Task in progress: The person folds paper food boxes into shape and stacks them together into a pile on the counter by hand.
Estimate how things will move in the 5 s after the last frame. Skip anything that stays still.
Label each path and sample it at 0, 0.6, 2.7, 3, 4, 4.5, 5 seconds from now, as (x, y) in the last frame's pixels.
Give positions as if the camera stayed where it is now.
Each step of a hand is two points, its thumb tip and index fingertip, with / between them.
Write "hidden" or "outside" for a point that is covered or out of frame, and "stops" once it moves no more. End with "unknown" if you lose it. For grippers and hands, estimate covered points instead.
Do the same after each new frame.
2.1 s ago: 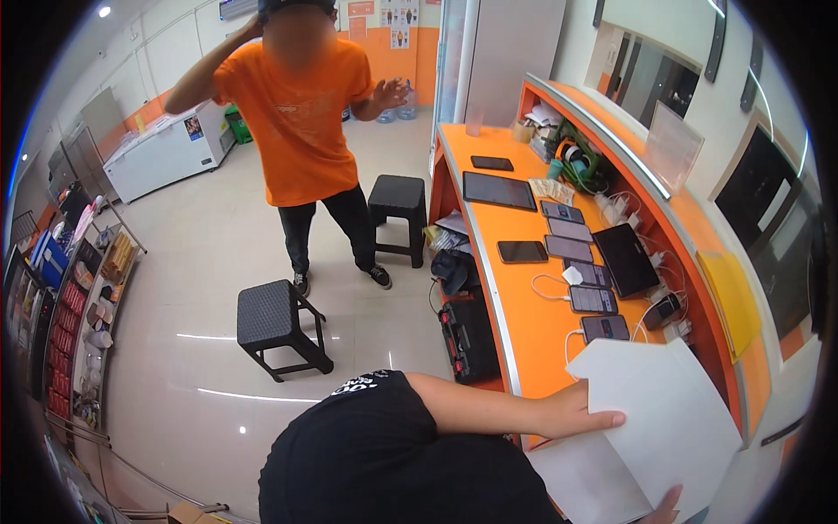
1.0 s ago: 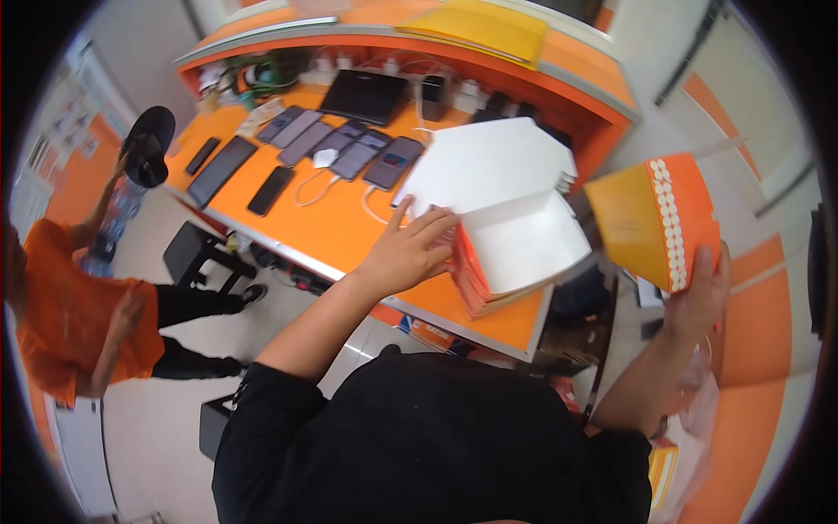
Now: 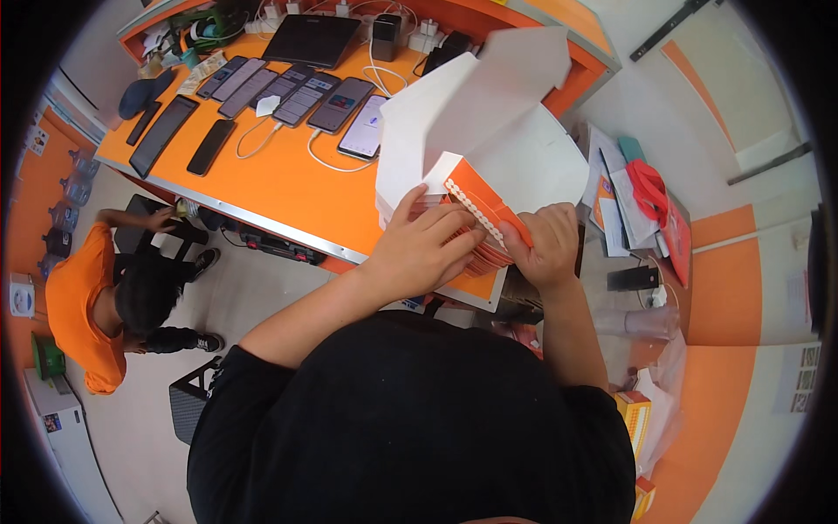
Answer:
tall stack of paper food boxes: (452, 229) (463, 228) (448, 236) (490, 219) (495, 241) (496, 234) (507, 238)
orange and yellow paper food box: (504, 177) (505, 181) (478, 159) (497, 165) (481, 182) stops
left hand: (463, 253)/(478, 234) (463, 252)/(475, 236) (435, 234)/(446, 222) (433, 217)/(453, 202) (431, 165)/(428, 150) (434, 169)/(422, 113) (452, 196)/(429, 135)
right hand: (500, 218)/(519, 220) (500, 222)/(519, 223) (461, 212)/(446, 181) (476, 226)/(470, 179) (563, 197)/(553, 204) (522, 170)/(541, 134) (507, 185)/(543, 152)

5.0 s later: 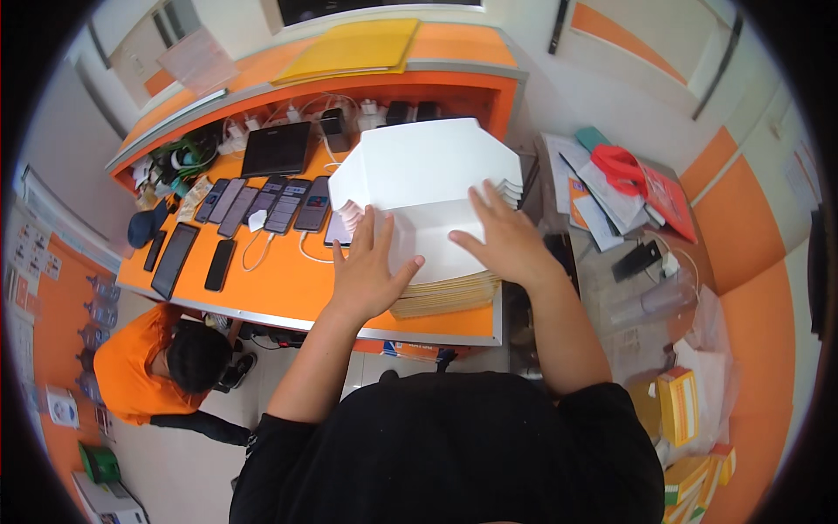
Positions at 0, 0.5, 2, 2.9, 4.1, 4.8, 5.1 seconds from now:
tall stack of paper food boxes: (439, 282) (434, 282) (421, 264) (408, 279) (411, 281) (426, 275) (430, 272)
orange and yellow paper food box: (676, 406) (676, 406) (515, 187) (437, 222) (434, 208) (443, 200) (448, 208)
left hand: (415, 259)/(381, 215) (406, 264)/(379, 225) (422, 298)/(412, 282) (444, 304)/(447, 287) (401, 282)/(406, 271) (383, 288)/(387, 277) (391, 286)/(393, 278)
right hand: (458, 231)/(482, 188) (456, 240)/(478, 202) (597, 219)/(588, 199) (452, 258)/(470, 253) (408, 272)/(392, 250) (424, 259)/(408, 242) (424, 262)/(415, 252)

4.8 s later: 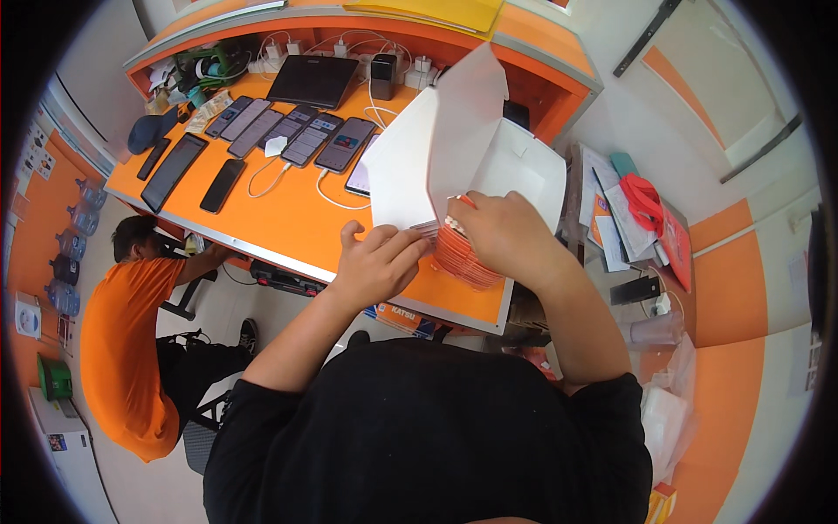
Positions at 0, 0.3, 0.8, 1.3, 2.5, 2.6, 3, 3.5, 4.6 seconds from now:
tall stack of paper food boxes: (461, 246) (469, 245) (480, 225) (471, 209) (467, 240) (470, 234) (456, 226) (452, 231) (490, 257)
orange and yellow paper food box: (498, 177) (500, 186) (490, 191) (497, 174) (476, 225) (480, 219) (476, 213) hidden hidden
left hand: (411, 248)/(421, 238) (423, 248)/(430, 241) (433, 231)/(436, 200) (462, 169)/(474, 119) (463, 240)/(453, 176) (459, 246)/(449, 181) unknown
right hand: (467, 230)/(454, 208) (465, 233)/(458, 220) (544, 180)/(546, 171) (540, 206)/(565, 176) (500, 231)/(516, 188) (503, 235)/(520, 190) (466, 261)/(489, 210) (689, 397)/(700, 401) outside

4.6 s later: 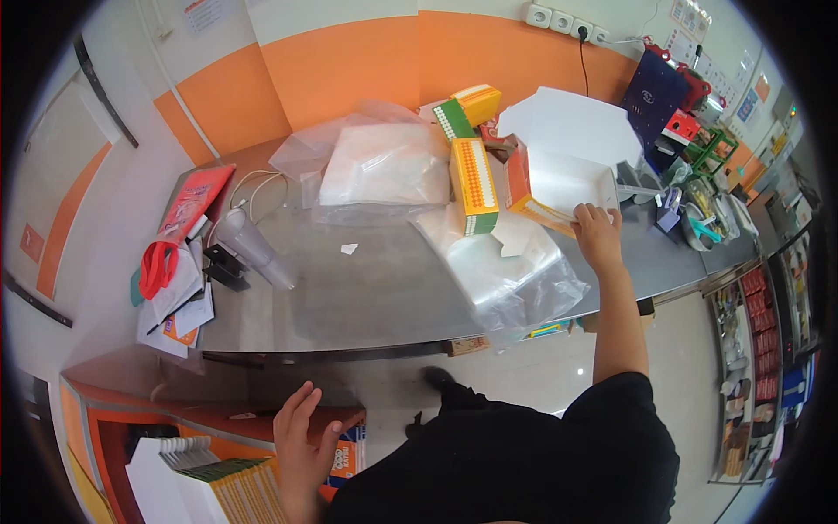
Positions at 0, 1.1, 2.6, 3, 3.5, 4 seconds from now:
short stack of paper food boxes: (563, 183) (361, 299) (362, 299) (351, 303) (357, 278) (364, 270)
left hand: (336, 421)/(315, 390) (365, 337)/(376, 336) (366, 327)/(333, 334) (404, 342)/(379, 349) (393, 336)/(361, 320) (392, 318)/(378, 307)
right hand: (575, 223)/(577, 216) (398, 336)/(381, 322) (369, 291)/(354, 281) (374, 320)/(365, 305) (386, 301)/(368, 298) (391, 304)/(381, 302)

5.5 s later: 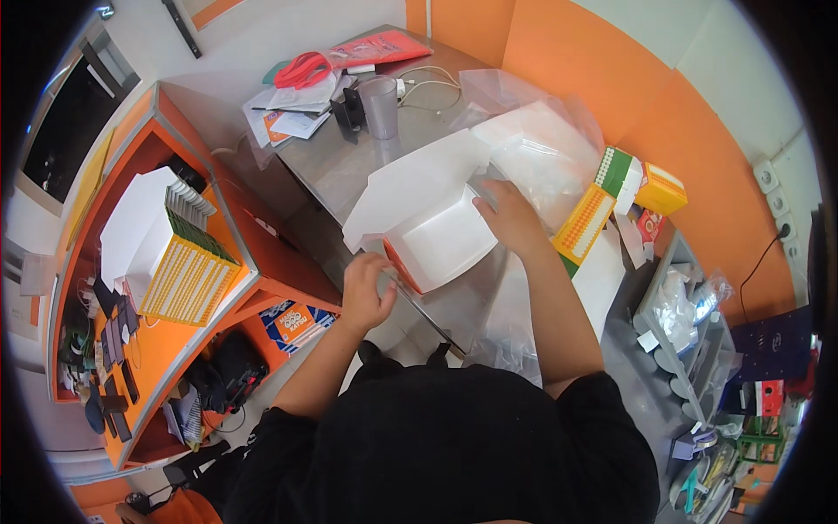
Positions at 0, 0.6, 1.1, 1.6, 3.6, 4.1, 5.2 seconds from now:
short stack of paper food boxes: (439, 238) (411, 237) (412, 244) (434, 251) (392, 245) (393, 223) (442, 275)
orange and yellow paper food box: (619, 177) (619, 177) (619, 177) (630, 157) (455, 232) (462, 231) (470, 241)
left hand: (393, 276)/(386, 259) (360, 224)/(357, 224) (357, 233)/(372, 235) (369, 259)/(374, 261) (420, 297)/(410, 276) (367, 169)/(348, 147) (445, 308)/(445, 291)
right hand: (469, 210)/(472, 189) (467, 235)/(468, 233) (597, 199)/(619, 190) (612, 160)/(617, 153) (482, 287)/(476, 275) (418, 299)/(425, 275) (489, 269)/(483, 247)

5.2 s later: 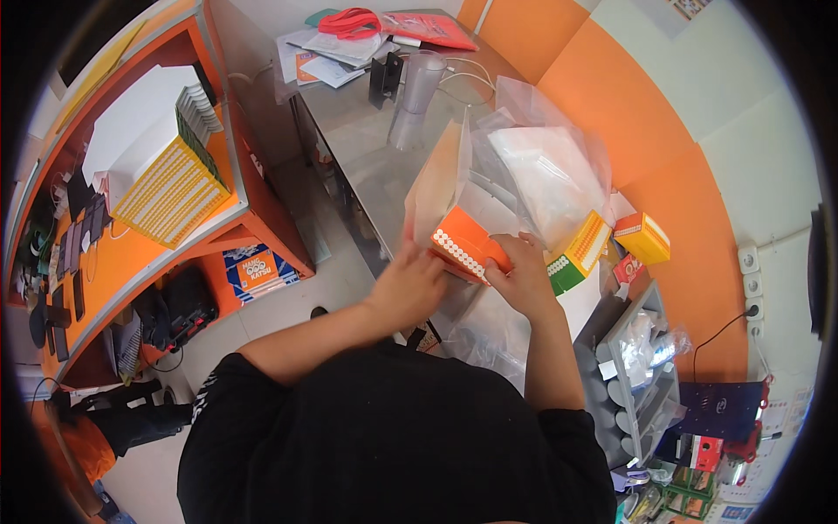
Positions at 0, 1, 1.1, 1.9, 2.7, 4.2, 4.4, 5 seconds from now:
short stack of paper food boxes: (439, 255) (422, 239) (420, 240) (437, 219) (416, 245) (465, 224) (436, 236) (419, 239)
orange and yellow paper food box: (478, 229) (464, 201) (456, 199) (455, 204) (419, 232) (467, 215) hidden hidden
orange and yellow paper food box: (579, 253) (579, 253) (579, 253) (579, 253) (579, 253) (579, 225) (475, 173) (480, 224)
left hand: (433, 288)/(439, 271) (436, 272)/(451, 250) (430, 272)/(445, 253) (406, 262)/(416, 243) (372, 206)/(361, 222) (437, 273)/(447, 254) (412, 268)/(422, 250) (423, 270)/(433, 254)
right hand: (489, 261)/(489, 238) (467, 236)/(465, 219) (458, 242)/(457, 223) (416, 238)/(407, 223) (467, 218)/(471, 218) (588, 228)/(593, 210) (536, 230)/(528, 223) (470, 267)/(470, 240)

